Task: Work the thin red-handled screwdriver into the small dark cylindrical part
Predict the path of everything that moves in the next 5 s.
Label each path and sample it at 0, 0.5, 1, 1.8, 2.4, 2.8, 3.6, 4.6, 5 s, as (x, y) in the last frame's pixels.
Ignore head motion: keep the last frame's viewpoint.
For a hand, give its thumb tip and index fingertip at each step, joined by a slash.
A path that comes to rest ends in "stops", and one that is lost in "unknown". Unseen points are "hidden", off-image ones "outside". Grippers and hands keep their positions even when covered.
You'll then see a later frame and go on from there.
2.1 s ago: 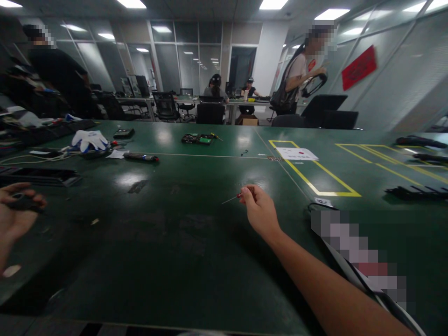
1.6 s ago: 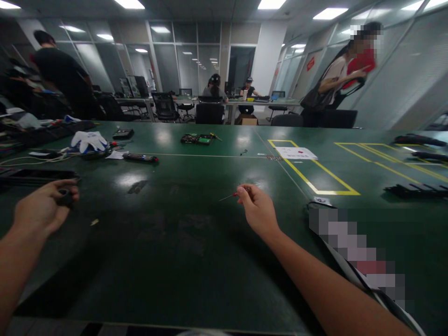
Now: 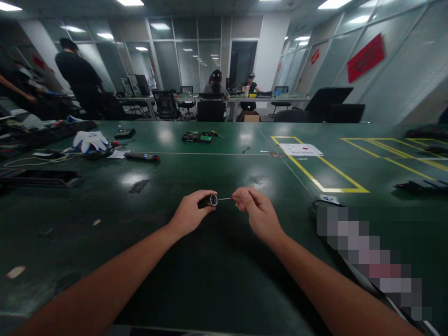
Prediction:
thin red-handled screwdriver: (232, 198) (243, 195) stops
small dark cylindrical part: (210, 200) (218, 204) (214, 201) (212, 197) (213, 201) (215, 203) (213, 197) stops
left hand: (213, 208)/(217, 194) (220, 208)/(228, 196) (218, 208)/(222, 193) (215, 203)/(219, 189) (217, 208)/(222, 192) (219, 208)/(224, 196) (216, 204)/(217, 191) stops
right hand: (240, 191)/(234, 196) (251, 183)/(247, 190) (247, 183)/(244, 188) (246, 184)/(241, 188) (245, 185)/(241, 188) (252, 182)/(249, 189) (245, 185)/(241, 186) (250, 183)/(247, 189) (248, 183)/(243, 188)

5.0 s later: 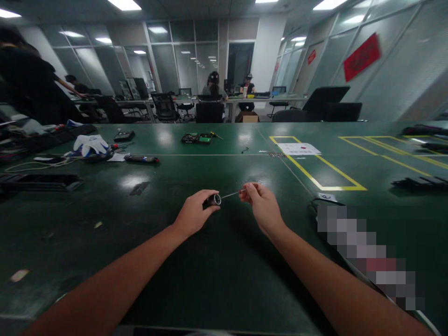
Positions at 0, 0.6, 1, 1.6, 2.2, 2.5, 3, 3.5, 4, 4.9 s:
right hand: (246, 182)/(242, 187) (242, 186)/(239, 187) (242, 185)/(238, 189) (248, 182)/(245, 188) (242, 185)/(236, 191) (242, 185)/(239, 189) (247, 183)/(245, 188) (242, 184)/(238, 188) (240, 187)/(234, 191) (245, 182)/(242, 188)

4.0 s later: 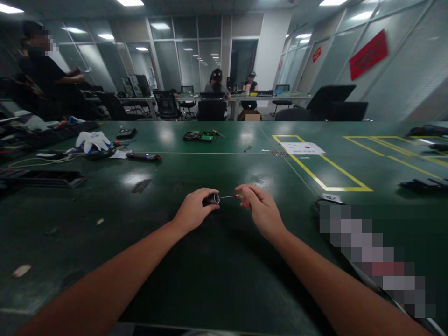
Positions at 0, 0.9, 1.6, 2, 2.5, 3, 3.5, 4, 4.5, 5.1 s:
thin red-handled screwdriver: (236, 196) (242, 192) (237, 191) (237, 191) (238, 195) (238, 193) (237, 193) (243, 193) (249, 187) (251, 186)
small dark cylindrical part: (213, 199) (216, 199) (212, 196) (212, 195) (212, 196) (213, 198) (213, 198) (218, 200) (216, 203) (227, 204)
left hand: (217, 205)/(219, 192) (220, 206)/(223, 192) (217, 204)/(217, 190) (216, 203)/(217, 190) (217, 204)/(218, 190) (218, 205)/(219, 191) (219, 206)/(220, 193) (221, 206)/(223, 192) (220, 209)/(223, 199) (232, 206)/(233, 204)
right hand: (243, 187)/(237, 191) (249, 181)/(245, 187) (245, 185)/(241, 187) (246, 185)/(241, 187) (245, 184)/(240, 193) (245, 186)/(243, 189) (251, 186)/(242, 186) (251, 183)/(248, 189) (257, 180)/(254, 185) (258, 180)/(257, 184)

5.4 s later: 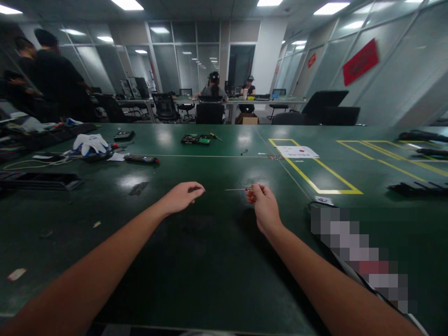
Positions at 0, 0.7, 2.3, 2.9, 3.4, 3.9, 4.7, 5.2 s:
small dark cylindrical part: (179, 204) (57, 199) (73, 198) (72, 198) (72, 198) (73, 197) (77, 194) (120, 186)
left hand: (202, 191)/(204, 192) (57, 195)/(60, 186) (73, 191)/(78, 186) (73, 191)/(73, 188) (74, 190)/(74, 186) (73, 190)/(74, 185) (80, 188)/(80, 183) (130, 185)/(136, 179)
right hand: (252, 183)/(251, 187) (249, 184)/(248, 189) (248, 185)/(246, 189) (247, 185)/(246, 189) (247, 185)/(246, 189) (247, 185)/(246, 189) (247, 185)/(246, 189) (244, 185)/(241, 192)

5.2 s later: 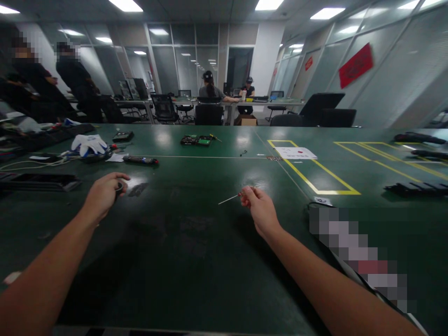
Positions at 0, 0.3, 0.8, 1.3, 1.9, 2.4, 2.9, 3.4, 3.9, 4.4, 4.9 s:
small dark cylindrical part: (119, 187) (183, 190) (208, 204) (208, 201) (208, 201) (208, 201) (207, 201) (208, 201) (210, 205) (205, 202) hidden
left hand: (129, 186)/(136, 180) (187, 193)/(192, 190) (212, 212)/(213, 201) (212, 210)/(213, 197) (212, 210)/(213, 198) (211, 209)/(213, 197) (212, 207)/(216, 192) (212, 207)/(216, 195) (213, 211)/(219, 196) (209, 208)/(213, 196) (217, 215)/(218, 206)

